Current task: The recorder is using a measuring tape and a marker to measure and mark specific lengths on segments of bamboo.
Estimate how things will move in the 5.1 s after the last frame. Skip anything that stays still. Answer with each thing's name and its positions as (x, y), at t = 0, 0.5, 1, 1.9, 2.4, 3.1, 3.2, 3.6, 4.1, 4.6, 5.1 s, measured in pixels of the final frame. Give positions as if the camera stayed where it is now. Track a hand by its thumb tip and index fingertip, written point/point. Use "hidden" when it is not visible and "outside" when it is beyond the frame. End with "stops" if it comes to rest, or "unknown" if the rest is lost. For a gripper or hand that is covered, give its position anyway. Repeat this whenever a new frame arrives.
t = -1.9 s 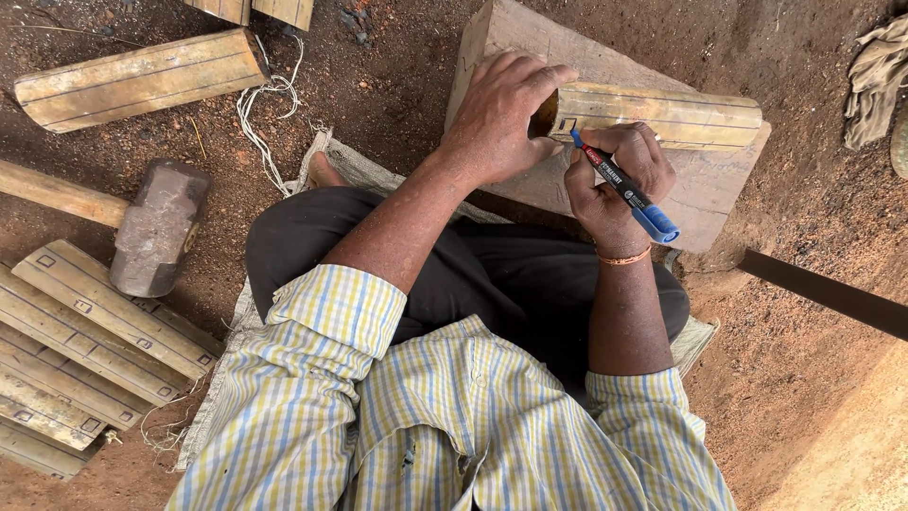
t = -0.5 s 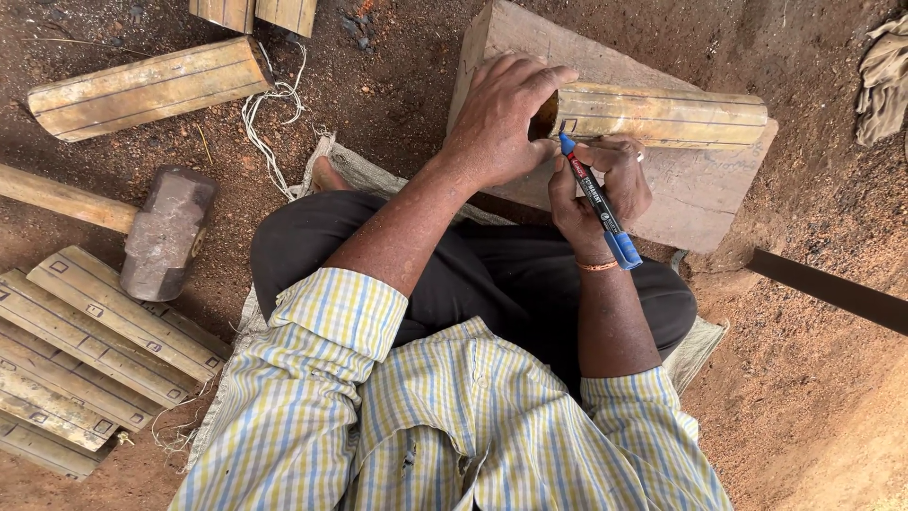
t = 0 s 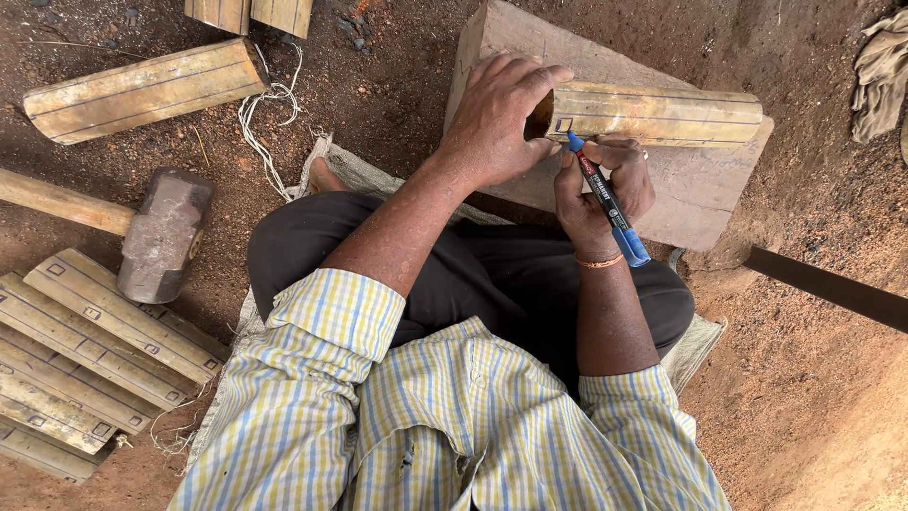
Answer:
blue and black marker: (607, 199) (609, 192) (611, 186) (611, 187) (615, 175) (615, 176) (615, 176) (625, 175) (609, 200) (603, 199) (782, 261)
bamboo segment with marked lines: (647, 115) (649, 115) (649, 118) (650, 121) (647, 120) (648, 120) (648, 121) (646, 120) (645, 120) (648, 119) (616, 133)
left hand: (556, 147)/(567, 72) (558, 151)/(569, 72) (558, 153)/(570, 73) (557, 151)/(571, 73) (561, 153)/(569, 76) (560, 153)/(571, 77) (560, 153)/(571, 77) (556, 153)/(568, 78) (553, 152)/(567, 74) (553, 151)/(570, 74) (543, 171)/(578, 67)
right hand: (572, 146)/(590, 153) (565, 145)/(589, 148) (565, 144)/(585, 143) (568, 147)/(582, 143) (566, 137)/(585, 131) (570, 139)/(584, 131) (570, 138)/(583, 130) (579, 139)/(594, 133) (572, 153)/(587, 153) (573, 154)/(589, 155) (745, 210)/(767, 211)

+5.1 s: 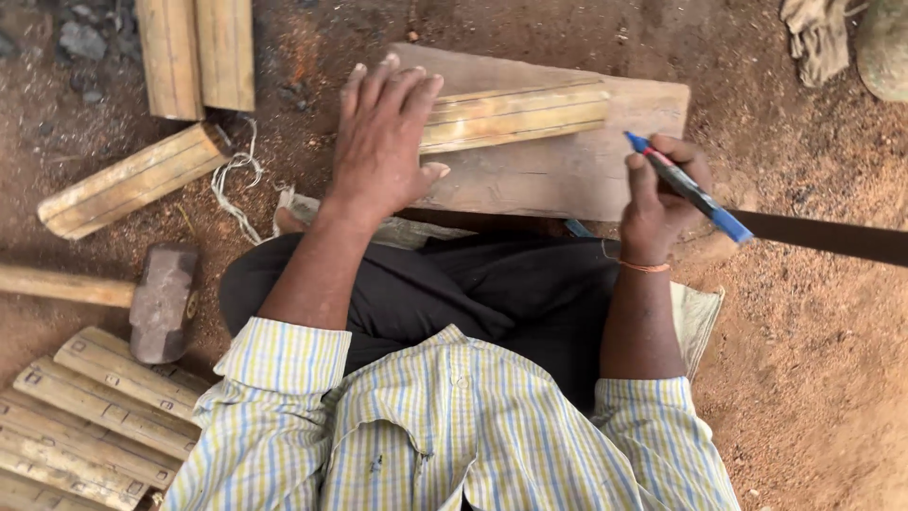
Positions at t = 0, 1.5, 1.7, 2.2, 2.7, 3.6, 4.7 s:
blue and black marker: (687, 186) (650, 177) (650, 177) (648, 178) (648, 181) (645, 180) (654, 176)
bamboo segment with marked lines: (494, 118) (511, 127) stops
left hand: (446, 172)/(432, 72) (485, 144)/(522, 93) stops
right hand: (636, 149)/(657, 144) (610, 140)/(623, 135) (609, 140)/(623, 135) (608, 141)/(623, 133) (609, 142)/(622, 136) (609, 144)/(618, 137) (617, 138)/(628, 133)

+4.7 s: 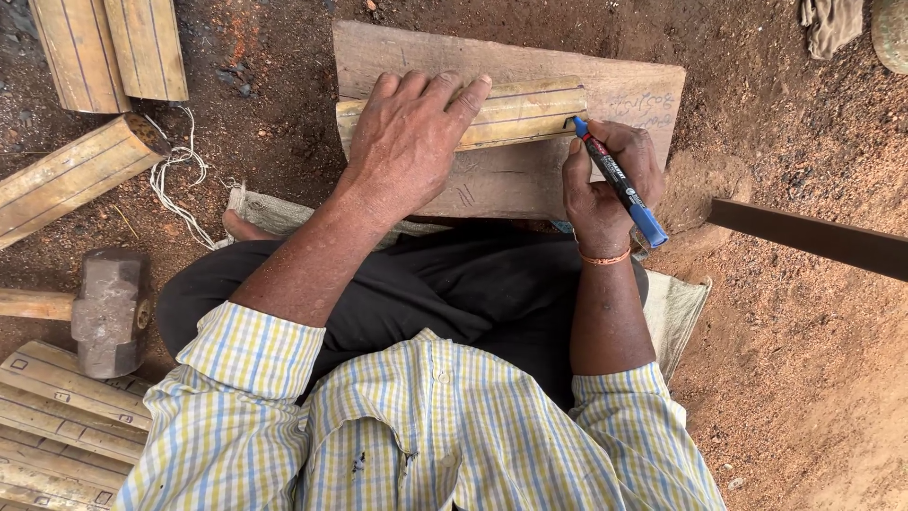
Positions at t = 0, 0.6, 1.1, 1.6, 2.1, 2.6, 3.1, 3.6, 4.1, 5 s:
blue and black marker: (619, 182) (625, 181) (623, 184) (613, 191) (610, 191) (621, 191) (613, 193) (688, 183) (711, 222) (625, 217)
bamboo segment with marked lines: (465, 115) (464, 115) (465, 114) (469, 112) (469, 112) (468, 111) (469, 110) (494, 113) (497, 102) (505, 105)
left hand: (439, 135)/(475, 80) (438, 133)/(476, 78) (438, 133)/(477, 79) (443, 129)/(481, 75) (442, 128)/(481, 74) (442, 126)/(480, 74) (442, 127)/(483, 75) (428, 163)/(429, 61) (418, 124)/(427, 68) (425, 128)/(444, 61)
right hand: (580, 137)/(592, 131) (589, 136)/(598, 137) (587, 145)/(595, 146) (581, 146)/(588, 141) (580, 149)/(589, 144) (588, 144)/(601, 144) (583, 147)/(594, 145) (668, 138)/(684, 126) (704, 182)/(728, 162) (635, 194)/(636, 178)

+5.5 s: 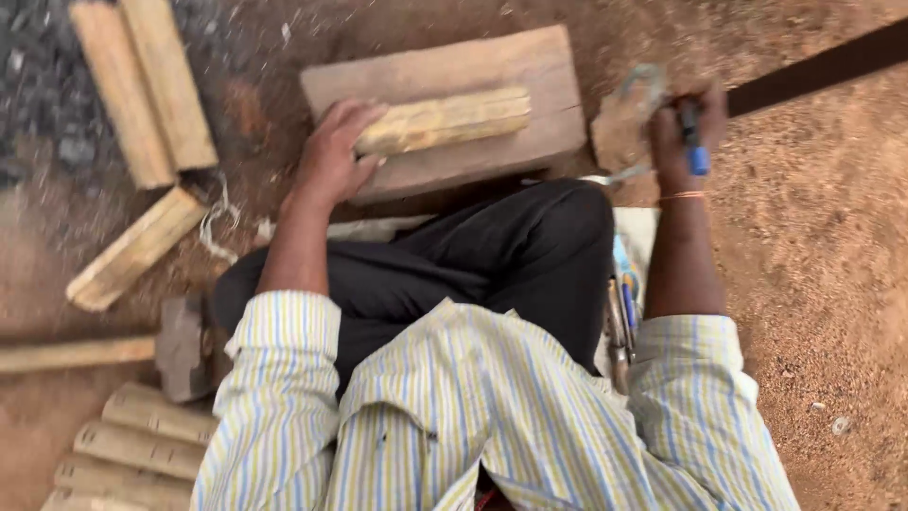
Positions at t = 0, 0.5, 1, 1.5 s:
blue and black marker: (692, 136) (487, 96) (489, 114) (411, 134)
bamboo segment with marked lines: (443, 121) (421, 136) (422, 132) (425, 128)
white and blue measuring tape: (643, 106) (364, 157) (391, 147) (362, 179)
left hand: (380, 164)/(382, 109) (379, 170)/(366, 112) (385, 145)/(365, 110) (371, 130)/(365, 123)
right hand: (663, 110)/(670, 102) (430, 93)/(428, 77) (442, 106)/(446, 86) (381, 117)/(376, 102)

